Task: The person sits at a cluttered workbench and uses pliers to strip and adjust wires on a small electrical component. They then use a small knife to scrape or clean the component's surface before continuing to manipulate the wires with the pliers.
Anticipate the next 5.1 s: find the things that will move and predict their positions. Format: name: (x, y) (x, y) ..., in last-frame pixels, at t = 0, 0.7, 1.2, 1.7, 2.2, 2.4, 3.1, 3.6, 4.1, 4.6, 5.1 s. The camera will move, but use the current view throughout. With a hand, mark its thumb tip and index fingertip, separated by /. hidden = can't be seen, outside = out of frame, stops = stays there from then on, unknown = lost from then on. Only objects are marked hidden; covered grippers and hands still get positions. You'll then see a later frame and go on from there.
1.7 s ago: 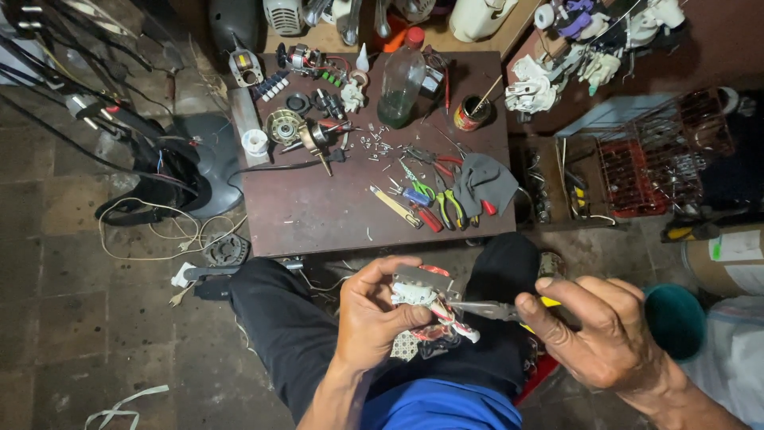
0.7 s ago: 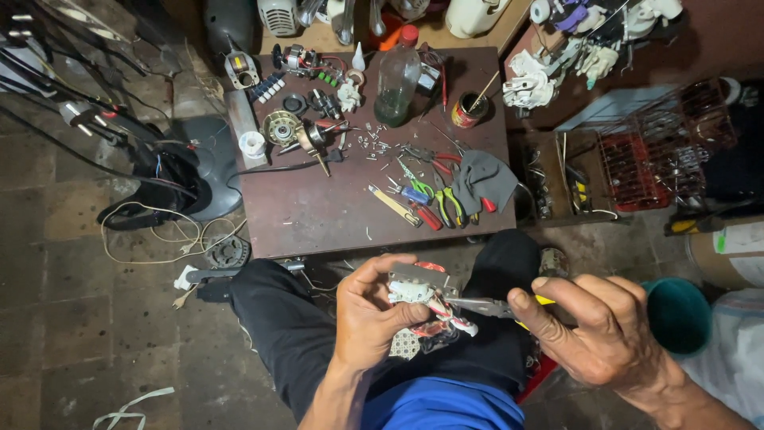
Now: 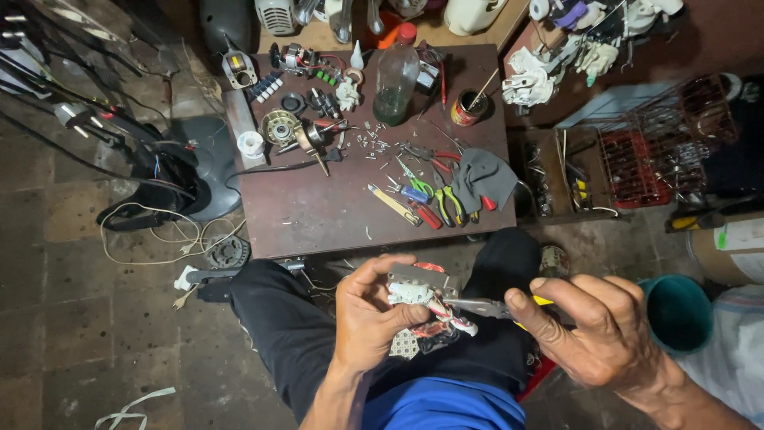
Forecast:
yellow-handled needle-nose pliers: (507, 309) (506, 311) (508, 311) (511, 316) (517, 319) (518, 319) (516, 320) (522, 319) (520, 308) stops
left hand: (431, 312)/(413, 260) (431, 314)/(414, 261) (432, 315)/(413, 260) (437, 319)/(415, 262) (441, 320)/(419, 264) (442, 322)/(421, 265) (444, 321)/(423, 264) (438, 315)/(417, 263) stops
right hand: (520, 294)/(511, 293) (523, 290)/(511, 290) (541, 299)/(511, 283) (527, 315)/(506, 285) (527, 332)/(504, 290) (527, 335)/(502, 300) (530, 343)/(499, 297) (547, 321)/(522, 287) (545, 278)/(525, 276) (551, 268)/(526, 278) (553, 272)/(526, 276)

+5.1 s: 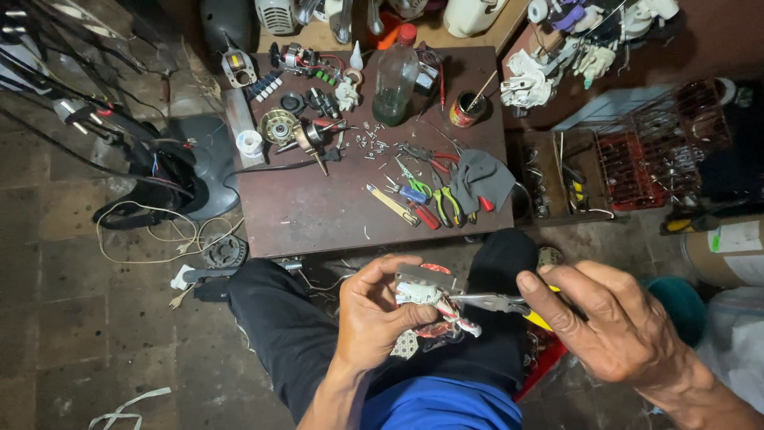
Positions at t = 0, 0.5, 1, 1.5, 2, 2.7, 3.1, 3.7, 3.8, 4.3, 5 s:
small motor stator with copper coils and wires: (425, 291) (426, 290) (430, 293) (430, 294) (429, 293) (430, 286) (427, 292) (428, 292) (427, 293) (435, 297) (435, 309)
yellow-handled needle-nose pliers: (517, 305) (514, 306) (519, 314) (517, 319) (525, 322) (501, 275) (494, 275) (523, 297) (522, 301) (528, 308) (540, 304)
left hand: (437, 314)/(420, 261) (440, 310)/(421, 259) (443, 316)/(424, 262) (445, 320)/(421, 264) (439, 319)/(419, 262) (444, 347)/(398, 281) (425, 321)/(407, 282) (433, 324)/(412, 289) (433, 324)/(415, 290) (440, 329)/(415, 293) (429, 338)/(427, 299)
right hand: (551, 271)/(525, 274) (541, 307)/(521, 275) (539, 321)/(517, 285) (531, 336)/(504, 293) (535, 340)/(505, 290) (462, 294)/(473, 261) (460, 294)/(466, 261) (466, 303)/(491, 282) (466, 302)/(489, 285) (473, 305)/(491, 292) (539, 298)/(511, 281)

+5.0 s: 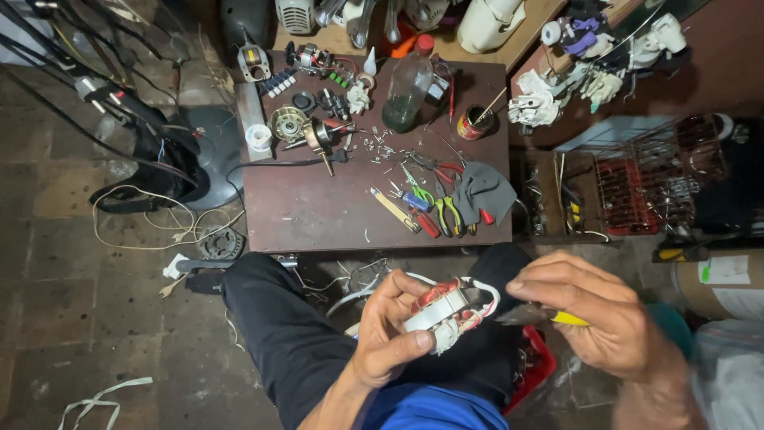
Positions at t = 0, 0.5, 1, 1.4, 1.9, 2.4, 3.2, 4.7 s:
small motor stator with copper coils and wires: (438, 313) (440, 318) (448, 319) (449, 319) (448, 319) (450, 319) (451, 318) (456, 319)
yellow-handled needle-nose pliers: (542, 315) (526, 315) (532, 319) (531, 319) (529, 316) (530, 316) stops
left hand: (431, 341)/(429, 303) (443, 358)/(431, 302) (454, 357)/(437, 304) (456, 357)/(437, 305) (455, 356)/(437, 305) (456, 356)/(439, 306) (459, 356)/(442, 306) (461, 357)/(445, 304)
right hand: (542, 310)/(515, 291) (564, 304)/(515, 291) (555, 314)/(515, 293) (551, 316)/(512, 295) (555, 306)/(513, 289) (554, 306)/(516, 292) (557, 311)/(518, 292) (563, 309)/(525, 296)

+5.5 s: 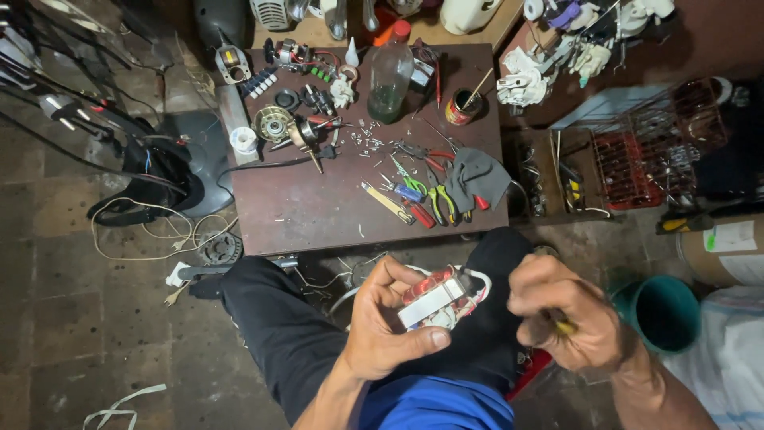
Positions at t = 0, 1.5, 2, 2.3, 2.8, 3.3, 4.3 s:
small motor stator with copper coils and wires: (433, 302) (433, 309) (432, 308) (431, 305) (419, 285) (421, 291) (424, 293)
yellow-handled needle-nose pliers: (555, 321) (512, 297) (517, 301) (524, 297) (517, 285) (505, 283) (505, 292)
left hand: (447, 337)/(421, 295) (440, 348)/(421, 295) (438, 347)/(420, 292) (438, 343)/(422, 290) (432, 313)/(410, 276) (440, 322)/(413, 282) (441, 324)/(414, 283)
right hand: (523, 334)/(515, 307) (539, 277)/(492, 272) (548, 285)/(509, 273) (560, 261)/(521, 261) (542, 269)/(517, 242) (522, 271)/(507, 236) (515, 272)/(504, 239)

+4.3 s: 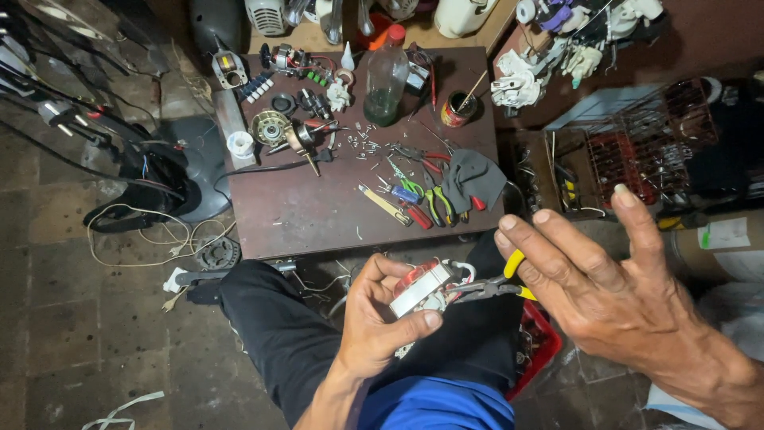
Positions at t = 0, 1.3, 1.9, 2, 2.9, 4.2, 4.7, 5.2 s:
small motor stator with copper coils and wires: (421, 290) (435, 309) (442, 316) (443, 316) (440, 314) (391, 345) (388, 298) (370, 317)
yellow-handled needle-nose pliers: (501, 287) (531, 293) (521, 311) (522, 312) (523, 313) (473, 352) (471, 266) (418, 282)
left hand: (439, 320)/(412, 281) (449, 347)/(416, 300) (449, 357)/(425, 306) (451, 358)/(428, 307) (450, 352)/(424, 302) (346, 350)/(378, 304) (427, 334)/(365, 328) (383, 351)/(349, 356)
right hand: (510, 267)/(499, 234) (559, 271)/(528, 239) (541, 314)/(517, 285) (543, 312)/(525, 289) (568, 307)/(553, 301) (454, 360)/(431, 333) (452, 285)/(437, 263) (408, 305)/(397, 289)

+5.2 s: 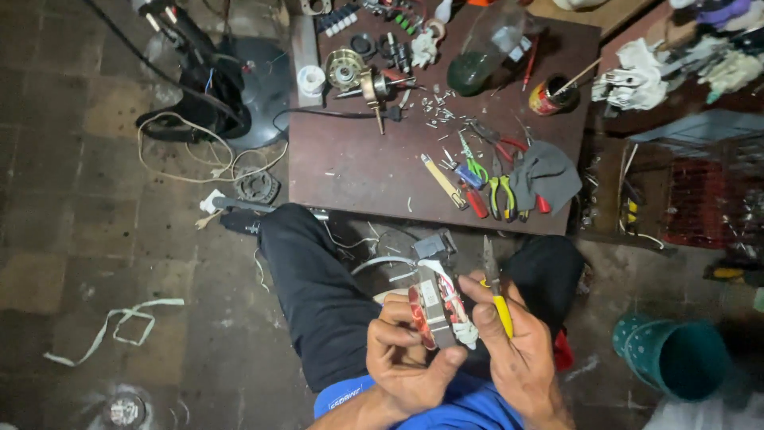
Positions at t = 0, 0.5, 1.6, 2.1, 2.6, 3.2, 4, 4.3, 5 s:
small motor stator with copper coils and wires: (437, 308) (418, 313) (407, 298) (399, 280) (385, 269) (383, 262) (384, 273) (387, 273) (391, 272)
yellow-handled needle-nose pliers: (494, 284) (440, 266) (482, 347) (506, 266) (478, 165) (462, 156) stops
cream-colored utility knife: (443, 182) (443, 182) (443, 182) (443, 182) (443, 182) (451, 163) (469, 290) (472, 293) (480, 306)
left hand: (454, 354)/(412, 346) (467, 348)/(383, 341) (453, 319)/(370, 289) (433, 303)/(362, 262) (386, 280)/(377, 252) (435, 280)/(349, 255) (433, 274)/(348, 268) (435, 274)/(350, 269) (434, 275)/(353, 263)
right hand: (480, 307)/(463, 283) (465, 286)/(436, 278) (513, 365)/(497, 413) (528, 281)/(507, 312) (479, 171)/(495, 167) (457, 177)/(456, 165) (484, 304)/(482, 283) (489, 304)/(486, 284) (486, 322)/(485, 288)

